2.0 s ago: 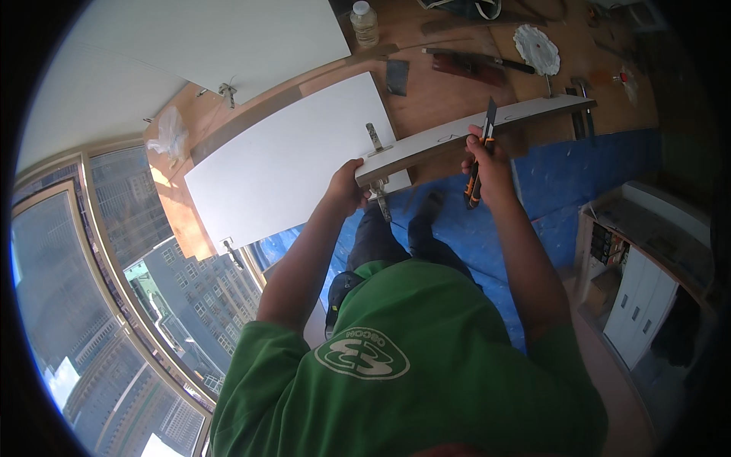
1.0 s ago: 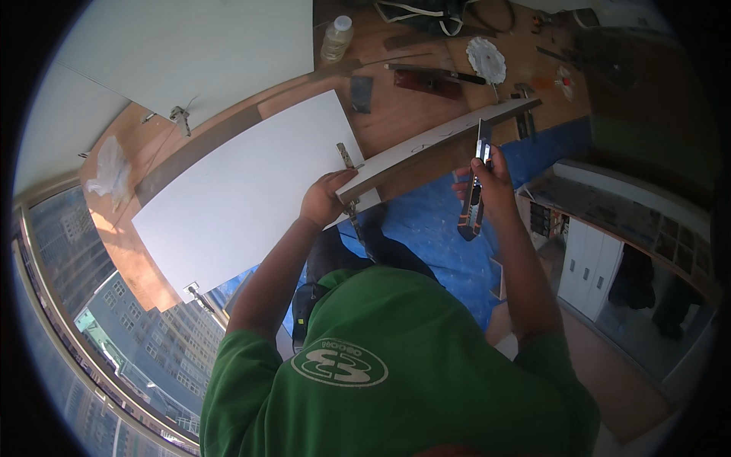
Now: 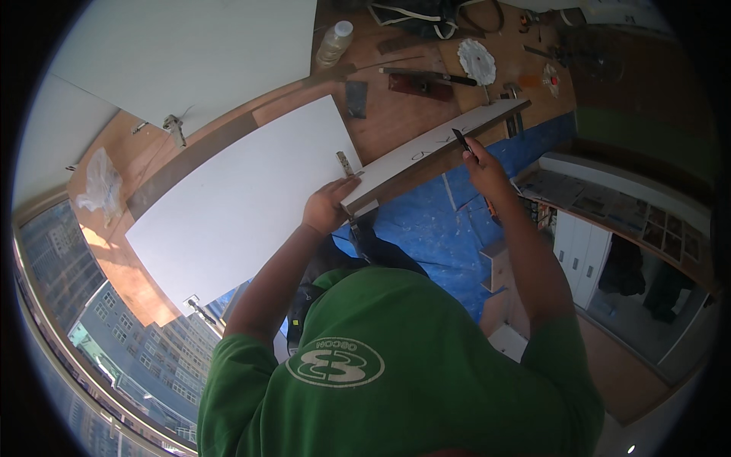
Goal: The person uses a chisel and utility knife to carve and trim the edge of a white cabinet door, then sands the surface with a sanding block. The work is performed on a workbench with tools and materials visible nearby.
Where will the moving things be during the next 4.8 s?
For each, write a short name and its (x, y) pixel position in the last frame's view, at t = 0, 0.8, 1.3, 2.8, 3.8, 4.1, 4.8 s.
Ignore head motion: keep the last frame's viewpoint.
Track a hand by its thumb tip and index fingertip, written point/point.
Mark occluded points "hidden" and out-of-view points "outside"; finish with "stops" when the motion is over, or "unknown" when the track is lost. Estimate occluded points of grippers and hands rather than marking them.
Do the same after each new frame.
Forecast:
black and orange utility knife: (480, 175) (460, 178) (370, 226) (455, 173) (391, 217) (406, 220) (503, 150)
right hand: (466, 155)/(466, 140) (456, 179)/(451, 160) (377, 240)/(361, 215) (444, 169)/(448, 149) (378, 222)/(371, 194) (389, 207)/(384, 179) (494, 137)/(493, 123)

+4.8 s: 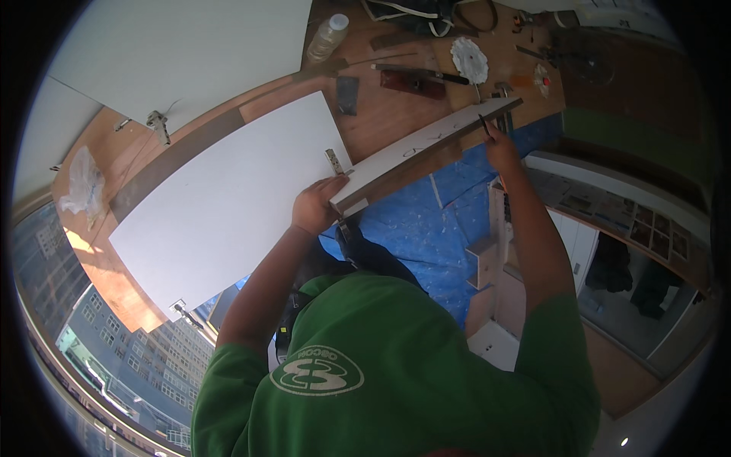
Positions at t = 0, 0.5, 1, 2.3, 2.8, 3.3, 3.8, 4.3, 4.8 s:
black and orange utility knife: (493, 149) (423, 192) (459, 164) (383, 212) (348, 244) (430, 207) (446, 194) (466, 179) (487, 165)
left hand: (341, 202)/(344, 178) (340, 203)/(342, 178) (341, 203)/(343, 178) (338, 206)/(342, 178) (338, 203)/(342, 178) (348, 208)/(346, 177) (362, 196)/(371, 170) (395, 171)/(408, 146) (393, 179)/(385, 159)
right hand: (485, 136)/(484, 122) (414, 184)/(407, 162) (450, 162)/(443, 140) (378, 211)/(372, 183) (337, 239)/(325, 214) (421, 183)/(419, 174) (444, 170)/(438, 167) (459, 162)/(452, 157) (479, 152)/(478, 153)

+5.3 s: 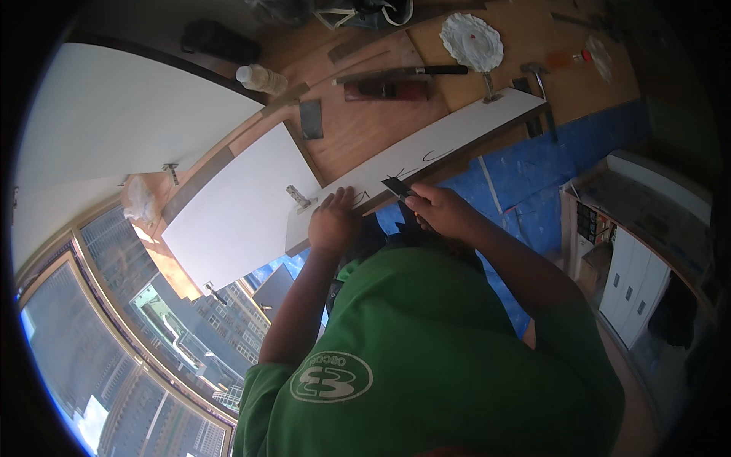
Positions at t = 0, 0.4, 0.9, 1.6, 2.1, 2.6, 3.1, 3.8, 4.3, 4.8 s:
narrow white cabinet door with hinges: (409, 158) (409, 159) (410, 158) (409, 158) (408, 159) (411, 159) (413, 158) (420, 148) stops
black and orange utility knife: (420, 207) (429, 210) (389, 217) (492, 181) (411, 216) (433, 195) (511, 153) (562, 138) (491, 168) (406, 195)
right hand: (407, 201)/(416, 208) (416, 206)/(424, 208) (380, 221)/(387, 217) (477, 160)/(483, 163) (408, 226)/(404, 197) (431, 201)/(434, 192) (503, 149)/(508, 146) (553, 120)/(555, 114) (483, 161)/(486, 155) (401, 196)/(409, 191)

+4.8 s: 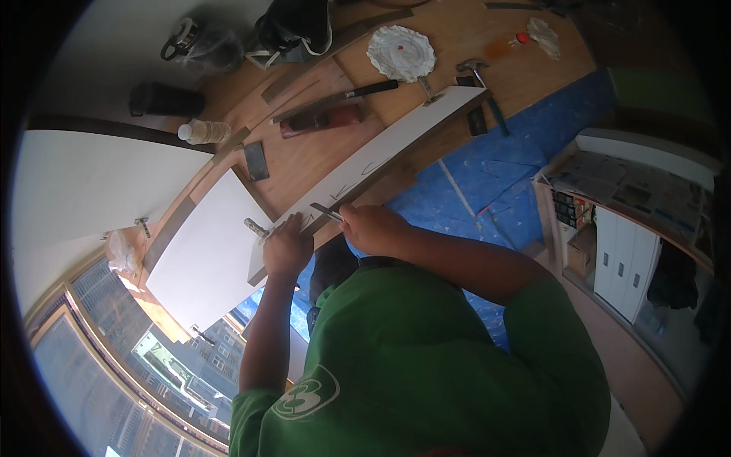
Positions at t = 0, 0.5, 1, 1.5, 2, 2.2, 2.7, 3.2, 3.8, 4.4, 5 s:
narrow white cabinet door with hinges: (361, 170) (365, 170) (367, 164) (367, 164) (370, 163) (369, 164) (367, 164) (359, 168) (348, 177) (340, 188) (331, 197)
black and orange utility knife: (348, 222) (506, 131) (478, 136) (514, 120) (501, 119) (493, 132) (491, 132) (425, 167) (376, 209) (474, 161) (414, 206)
left hand: (302, 239)/(297, 218) (302, 239)/(297, 217) (298, 240)/(296, 220) (299, 242)/(295, 220) (300, 241)/(297, 218) (300, 241)/(296, 218) (301, 240)/(296, 218) (302, 240)/(297, 217) (304, 238)/(299, 216) (317, 239)/(307, 216) (318, 239)/(308, 216)
right hand: (343, 224)/(352, 217) (489, 108)/(493, 114) (465, 119)/(472, 123) (503, 102)/(505, 102) (494, 115)/(494, 96) (479, 126)/(479, 105) (478, 129)/(476, 108) (420, 169)/(416, 146) (372, 217)/(363, 190) (456, 149)/(457, 127) (402, 208)/(396, 182)

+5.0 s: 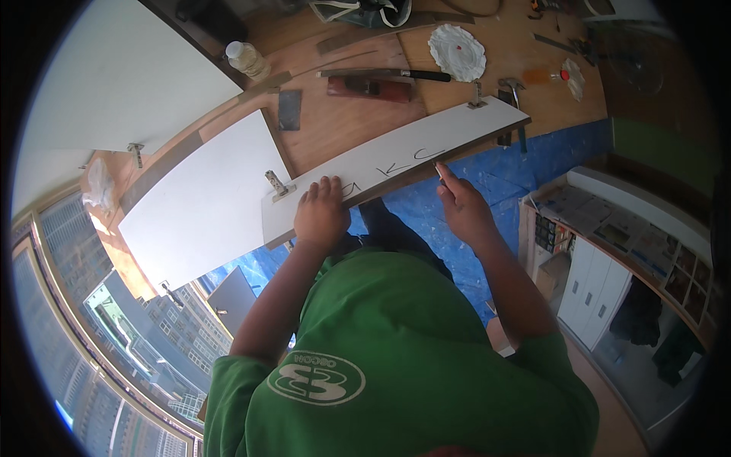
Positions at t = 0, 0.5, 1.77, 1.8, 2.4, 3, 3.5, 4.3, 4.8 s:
narrow white cabinet door with hinges: (396, 159) (391, 157) (394, 142) (393, 140) (421, 138) (421, 138) (421, 138) (433, 132) (453, 147)
black and orange utility knife: (451, 192) (391, 199) (426, 185) (419, 181) (378, 157) (380, 157) (379, 156) (456, 170) (478, 199)
left hand: (338, 205)/(333, 179) (335, 198)/(331, 177) (334, 190)/(326, 178) (335, 188)/(325, 175) (346, 130)/(340, 116) (328, 117)/(329, 111) (263, 305)/(257, 316) (367, 169)/(379, 140) (366, 189)/(390, 156)
right hand: (440, 191)/(439, 166) (391, 202)/(388, 173) (431, 165)/(419, 168) (424, 161)/(412, 164) (373, 138)/(366, 145) (378, 134)/(368, 143) (376, 137)/(361, 142) (450, 149)/(446, 156) (468, 191)/(471, 188)

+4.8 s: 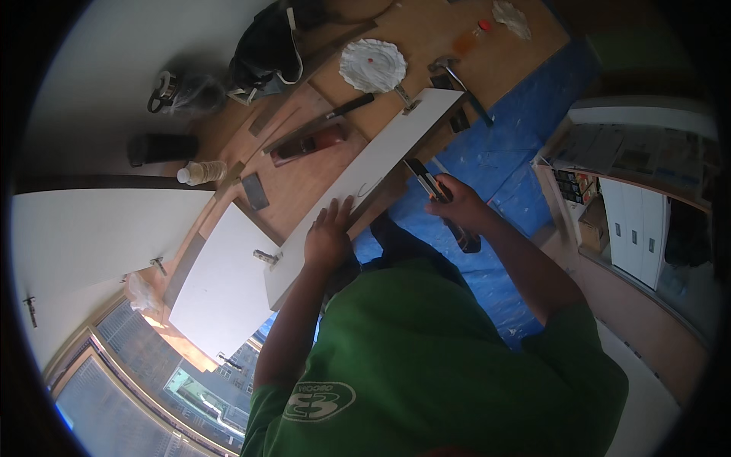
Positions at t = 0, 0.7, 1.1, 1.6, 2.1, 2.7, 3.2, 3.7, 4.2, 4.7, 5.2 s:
narrow white cabinet door with hinges: (360, 185) (378, 175) (379, 173) (378, 172) (380, 172) (382, 170) (382, 169) (382, 167) stops
black and orange utility knife: (442, 203) (445, 200) (444, 198) (444, 192) (445, 174) (415, 179) (448, 141) (451, 135) (451, 130) (449, 133) (499, 107)
right hand: (426, 201)/(432, 195) (430, 195)/(428, 188) (433, 187)/(428, 191) (424, 185)/(427, 187) (433, 162)/(430, 158) (401, 174)/(409, 174) (437, 135)/(444, 140) (442, 130)/(449, 134) (442, 125)/(449, 129) (439, 127)/(447, 131) (484, 95)/(489, 101)

